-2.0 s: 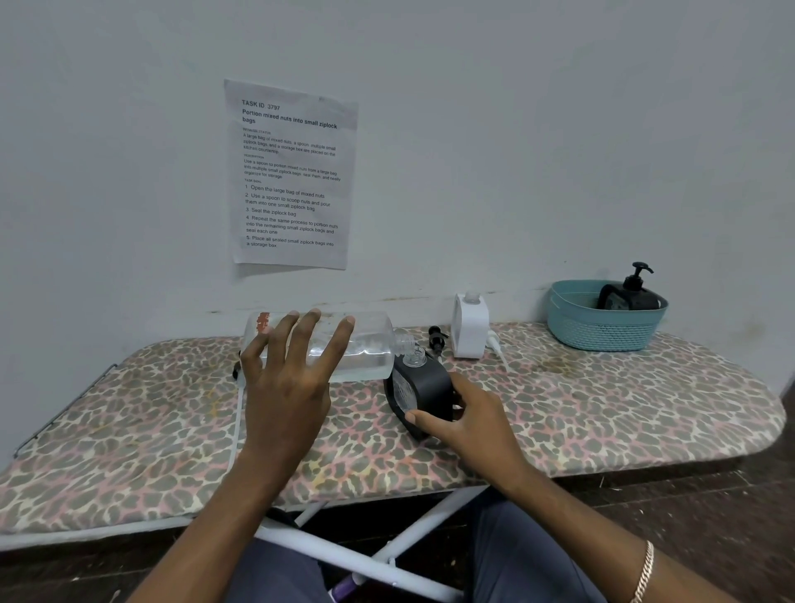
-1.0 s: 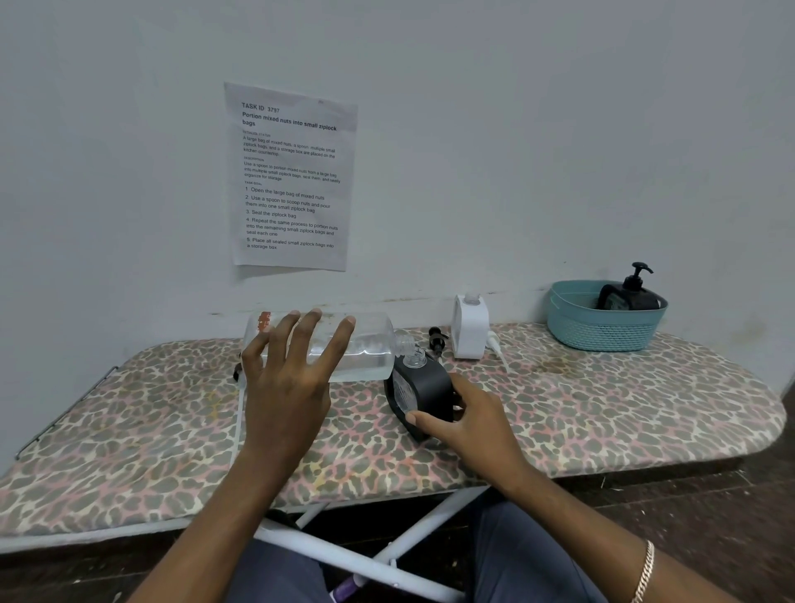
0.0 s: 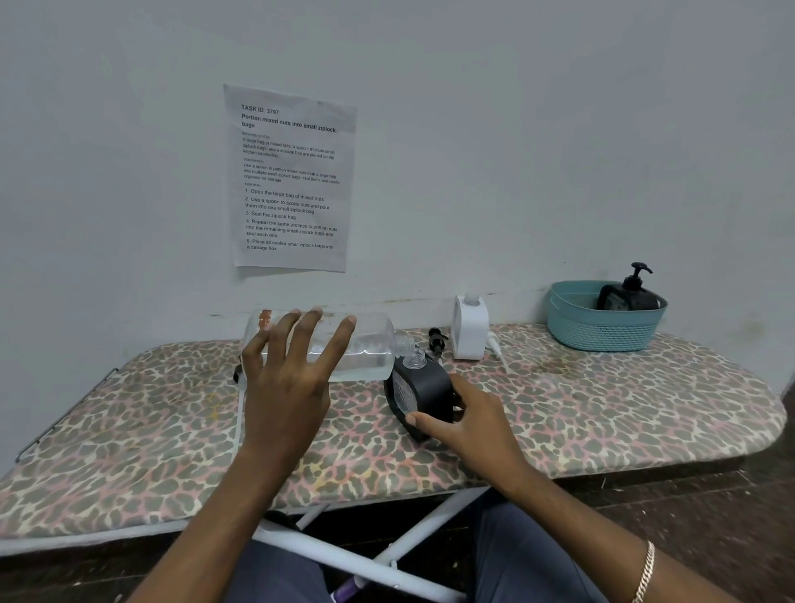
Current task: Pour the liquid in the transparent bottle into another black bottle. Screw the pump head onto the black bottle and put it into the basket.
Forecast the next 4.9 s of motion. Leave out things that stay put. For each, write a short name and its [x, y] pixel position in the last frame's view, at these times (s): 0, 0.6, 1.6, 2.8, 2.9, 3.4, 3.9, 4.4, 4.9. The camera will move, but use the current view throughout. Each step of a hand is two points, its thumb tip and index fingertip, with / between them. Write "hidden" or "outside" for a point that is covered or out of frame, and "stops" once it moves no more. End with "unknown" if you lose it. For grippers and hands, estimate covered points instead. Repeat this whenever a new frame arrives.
transparent plastic bottle: [329, 346] [329, 345] [328, 348] [314, 359] stops
black square dispenser bottle: [419, 397] [419, 396] [419, 396] [408, 386] [407, 385] [404, 381] [397, 382] stops
left hand: [289, 375]/[333, 316] [290, 374]/[334, 315] [297, 378]/[334, 318] [344, 368]/[303, 342] [345, 368]/[302, 341] [369, 355]/[309, 323] [417, 403]/[382, 369] [407, 408]/[385, 388] [404, 409]/[386, 388]
right hand: [410, 415]/[426, 385] [411, 414]/[427, 387] [410, 414]/[424, 384] [411, 408]/[412, 382] [412, 407]/[411, 380] [396, 407]/[414, 395] [406, 418]/[410, 405] [437, 383]/[422, 375] [416, 333]/[425, 321]

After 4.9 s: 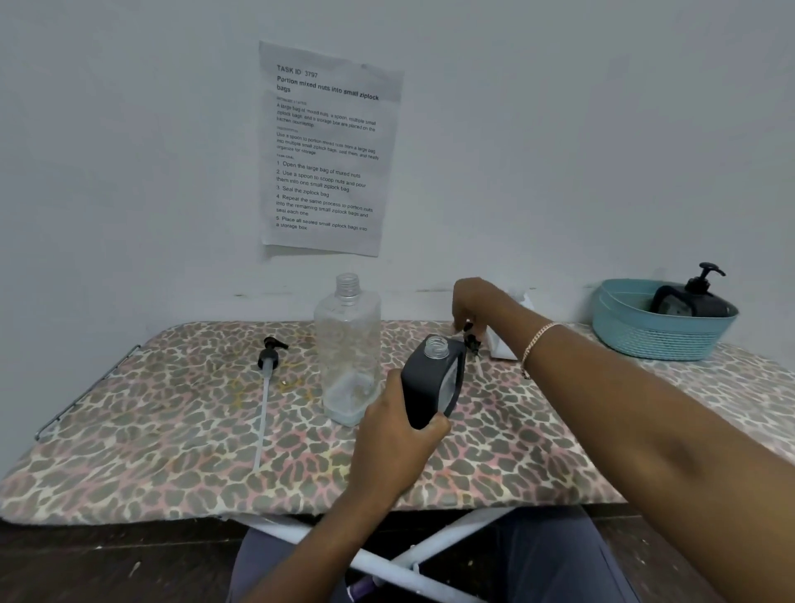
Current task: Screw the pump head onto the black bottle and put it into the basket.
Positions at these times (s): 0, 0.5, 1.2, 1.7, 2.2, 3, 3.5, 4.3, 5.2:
black pump head with short tube: [471, 339] [473, 344] [454, 238] [452, 269] [441, 326] [442, 337] stops
right hand: [452, 327]/[464, 315] [456, 346]/[465, 335] [460, 258]/[455, 241] [459, 284]/[450, 260] [448, 339]/[439, 321] [450, 354]/[432, 332] [437, 351]/[430, 326] [440, 348]/[434, 332] [426, 355]/[454, 344]

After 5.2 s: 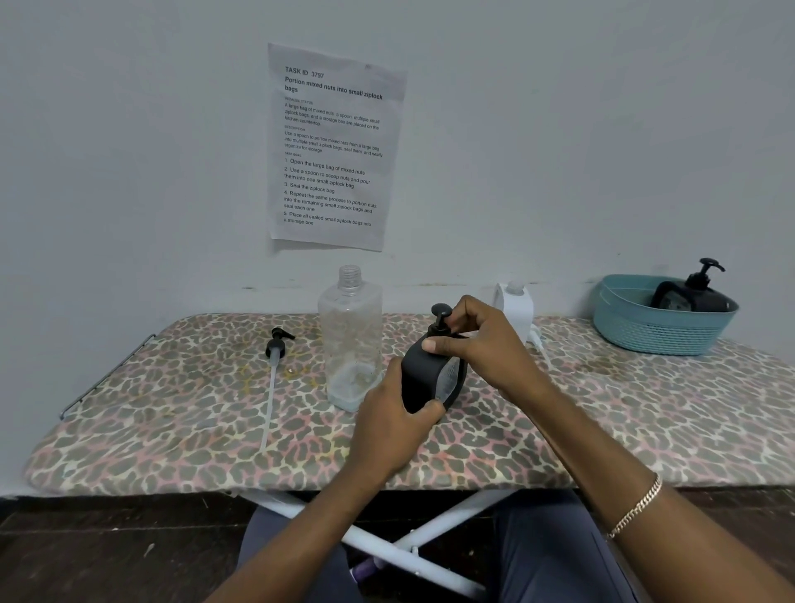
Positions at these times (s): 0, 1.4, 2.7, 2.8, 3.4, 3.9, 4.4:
black pump head with short tube: [440, 328] [438, 329] [437, 329] [437, 329] [433, 327] [439, 336] [446, 343]
left hand: [439, 398]/[426, 365] [440, 398]/[425, 367] [444, 401]/[422, 381] [445, 400]/[423, 379] [445, 397]/[421, 378] [429, 400]/[418, 369] [413, 395]/[416, 351]
right hand: [424, 344]/[451, 333] [434, 340]/[433, 327] [423, 342]/[431, 331] [423, 340]/[430, 331] [418, 339]/[428, 327] [444, 366]/[432, 331] [459, 374]/[453, 353]

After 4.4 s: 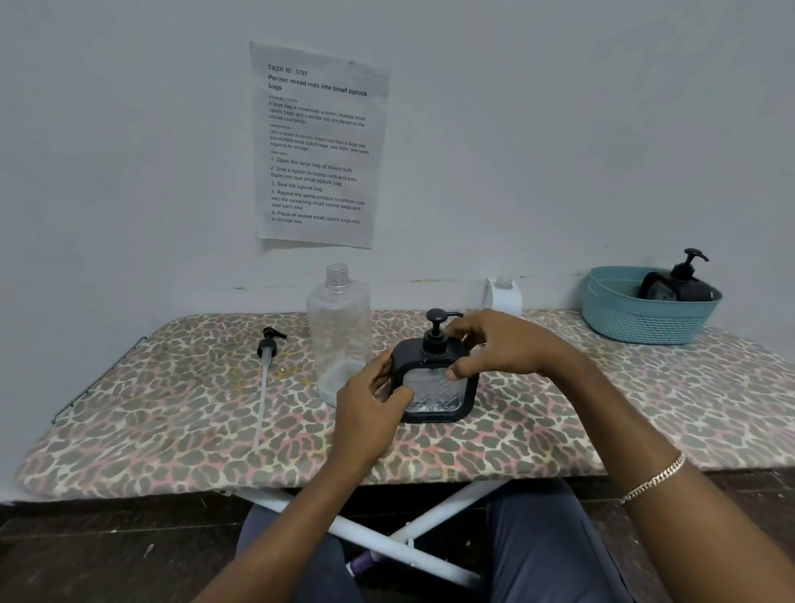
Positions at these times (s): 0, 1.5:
black square dispenser bottle: [434, 380] [652, 240]
black pump head with short tube: [435, 338] [672, 196]
left hand: [403, 390]/[405, 347] [641, 222]/[620, 243]
right hand: [448, 369]/[442, 348] [675, 228]/[684, 230]

